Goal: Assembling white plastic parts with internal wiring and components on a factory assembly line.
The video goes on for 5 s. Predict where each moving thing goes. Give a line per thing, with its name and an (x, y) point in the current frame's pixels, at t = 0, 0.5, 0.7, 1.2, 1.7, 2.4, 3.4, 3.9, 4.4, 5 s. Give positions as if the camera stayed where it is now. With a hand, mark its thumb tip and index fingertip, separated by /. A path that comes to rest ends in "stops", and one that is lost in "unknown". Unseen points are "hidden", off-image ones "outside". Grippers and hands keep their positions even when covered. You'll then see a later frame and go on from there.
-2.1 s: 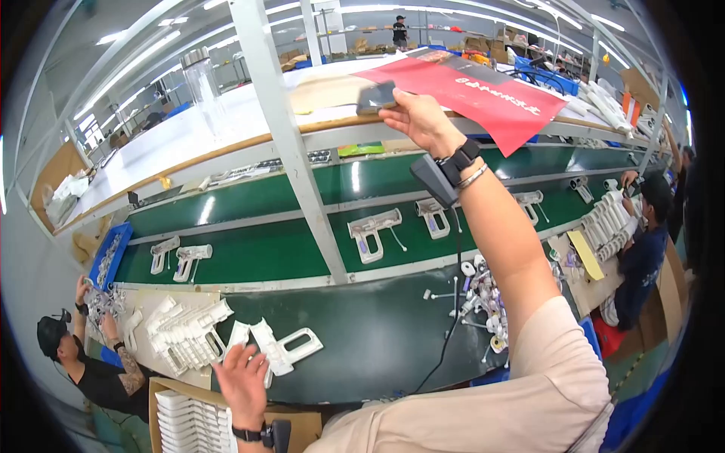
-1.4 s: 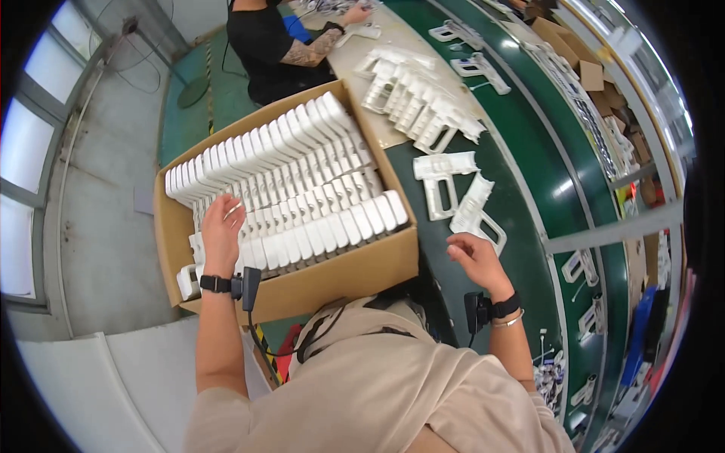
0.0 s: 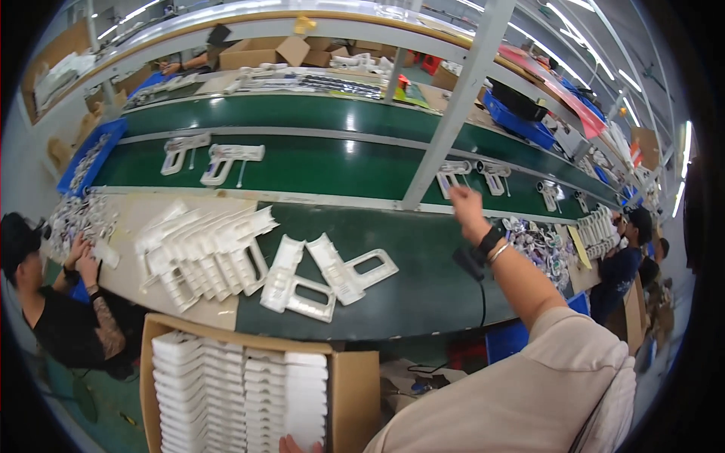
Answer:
stack of white plastic gun shells: (285, 391) (285, 391) (285, 391) (285, 391) (285, 391) (286, 398) (302, 415) (446, 247) (429, 245) (446, 238)
left hand: (318, 445)/(290, 437) (317, 446)/(276, 439) (317, 444)/(275, 432) (330, 431)/(286, 418) (334, 427)/(290, 421) (332, 426)/(290, 422) outside (462, 285)/(465, 237) (486, 269)/(487, 253) (501, 274)/(502, 260)
right hand: (448, 190)/(447, 187) (450, 185)/(459, 172) (377, 330)/(369, 323) (315, 391)/(298, 375) (317, 382)/(305, 360) (301, 380)/(291, 356) (349, 399)/(314, 356) (479, 268)/(460, 259) (470, 285)/(457, 280) (494, 238)/(480, 239)

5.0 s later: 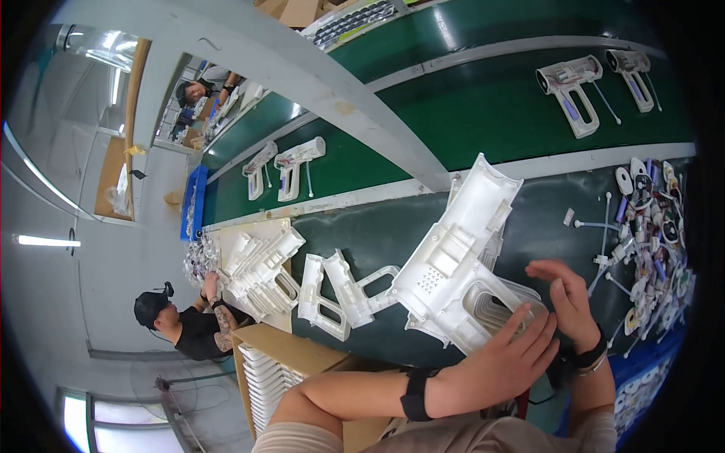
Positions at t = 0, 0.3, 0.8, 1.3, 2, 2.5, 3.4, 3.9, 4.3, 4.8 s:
stack of white plastic gun shells: (464, 266) (481, 270) (485, 271) (495, 265) stops
white plastic gun shell: (312, 294) (312, 294) (312, 294) (312, 294) (321, 283) (323, 288) (284, 272) stops
white plastic gun shell: (349, 291) (349, 291) (349, 291) (349, 291) (349, 291) (345, 288) (299, 269) (287, 277) (292, 278) (307, 295)
left hand: (528, 365)/(550, 332) (444, 317)/(450, 269) (449, 316)/(452, 270) (462, 306)/(454, 265) (326, 300)/(323, 301) (316, 306)/(331, 307) (276, 291)/(284, 283) (304, 293)/(293, 282) (311, 294)/(300, 286) (392, 277)/(407, 274)
right hand: (552, 282)/(535, 267) (573, 211)/(584, 159) (541, 11)/outside (569, 173)/(562, 163) (479, 419)/(472, 402) (362, 305)/(362, 284) (306, 273)/(311, 273) (296, 288)/(301, 291) (331, 337)/(336, 337) (499, 402)/(504, 363)

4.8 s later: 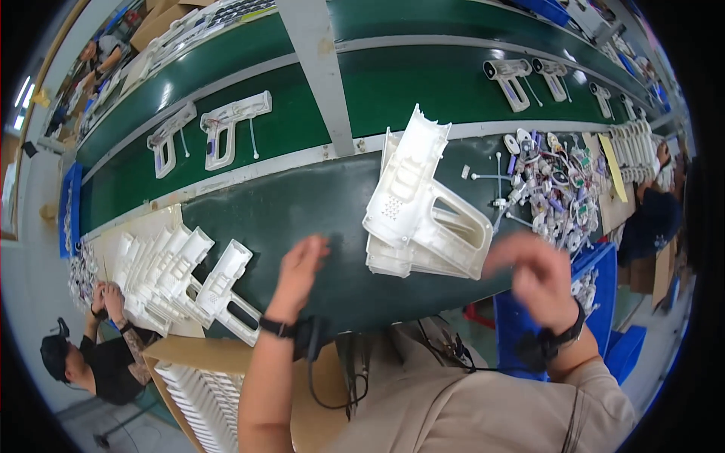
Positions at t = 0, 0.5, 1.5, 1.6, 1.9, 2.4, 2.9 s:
stack of white plastic gun shells: (417, 204) (414, 221) (340, 258) (328, 266) (320, 259) (319, 264) (307, 264)
left hand: (312, 239)/(321, 237) (374, 227)/(385, 228) (263, 276)/(278, 276) (257, 292)/(252, 278) (249, 280)/(233, 265) (246, 276)/(244, 264) (241, 298)/(235, 275)
right hand: (507, 284)/(490, 256) (475, 235)/(457, 206) (397, 289)/(390, 279) (385, 296)/(379, 283) (377, 279)/(375, 260) (377, 282)/(376, 266) (369, 281)/(362, 268)

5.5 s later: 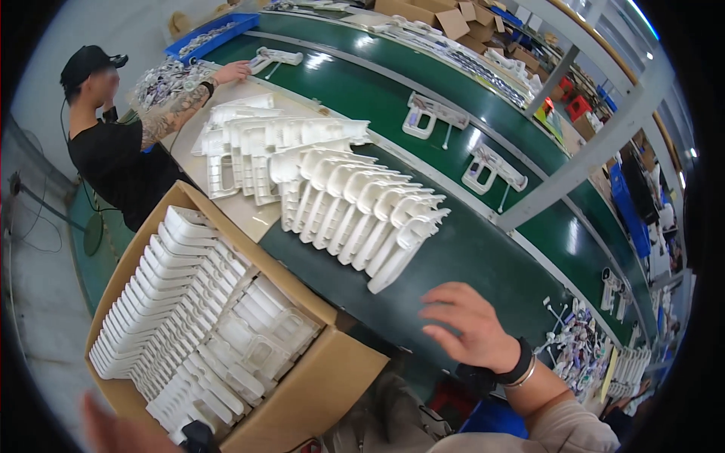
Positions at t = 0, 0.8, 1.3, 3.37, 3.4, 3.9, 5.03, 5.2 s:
stack of white plastic gun shells: (210, 396) (210, 396) (209, 390) (220, 380) (219, 378) (308, 424) (526, 320) (505, 325)
left hand: outside/(102, 379) (241, 403)/(230, 383) (229, 400)/(217, 382) (234, 435)/(204, 400) (234, 434)/(203, 400) outside (443, 292)/(431, 308) (457, 319)/(453, 327)
right hand: (426, 329)/(424, 313) (305, 361)/(298, 346) (313, 355)/(311, 343) (231, 390)/(236, 372) (231, 387)/(236, 368) (380, 417)/(361, 373) (512, 349)/(511, 333) (512, 353)/(514, 338)

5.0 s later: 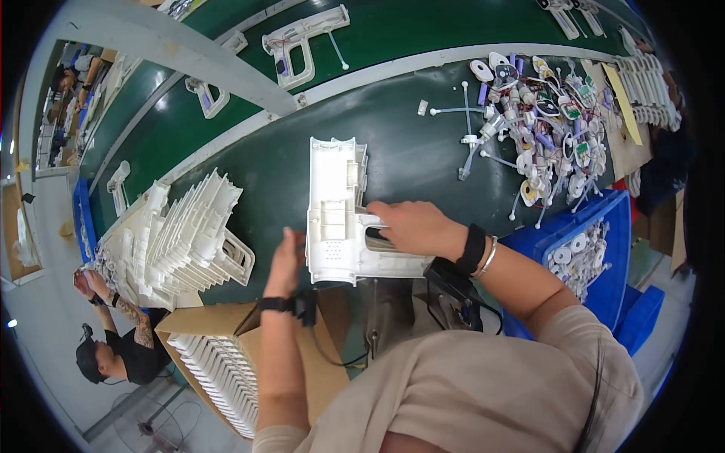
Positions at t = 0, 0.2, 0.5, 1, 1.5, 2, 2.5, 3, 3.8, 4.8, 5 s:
stack of white plastic gun shells: (346, 215) (352, 219) (335, 217) (264, 220) (237, 213) stops
left hand: (286, 231)/(307, 237) (325, 234)/(340, 232) (276, 232)/(299, 234) (261, 291)/(237, 283) (361, 336)/(349, 327) (332, 364)/(339, 355) (392, 315)/(393, 306) (390, 271)/(389, 243) (377, 215)/(380, 195) (379, 201)/(379, 181) (376, 212)/(376, 192)
right hand: (386, 232)/(375, 213) (397, 231)/(387, 212) (380, 230)/(360, 209) (297, 235)/(302, 220) (431, 316)/(433, 312) (434, 353)/(436, 353) (437, 339)/(442, 324) (416, 332)/(420, 317) (408, 272)/(417, 263) (428, 241)/(434, 234) (432, 246)/(437, 239)

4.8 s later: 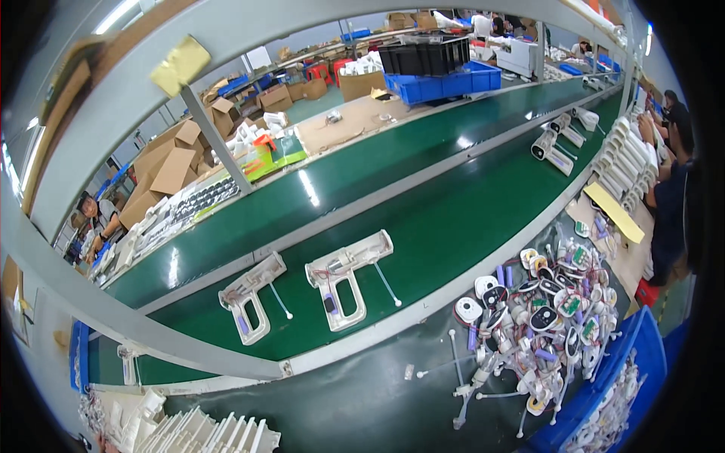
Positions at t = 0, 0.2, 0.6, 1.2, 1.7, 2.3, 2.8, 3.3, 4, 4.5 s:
white plastic gun shell: hidden hidden outside outside (260, 448) outside outside outside (350, 452) outside
wired pump assembly with tubes: (470, 383) (470, 383) (470, 383) (470, 383) (470, 383) (470, 383) (470, 383) (470, 383) (470, 383) (473, 362)
left hand: (373, 446)/(371, 429) outside/(370, 439) outside outside (238, 426)/(234, 423) outside outside outside outside (470, 418)/(470, 392)
right hand: (441, 452)/(448, 443) outside/(451, 448) outside outside outside outside outside outside outside (478, 359)/(484, 343)

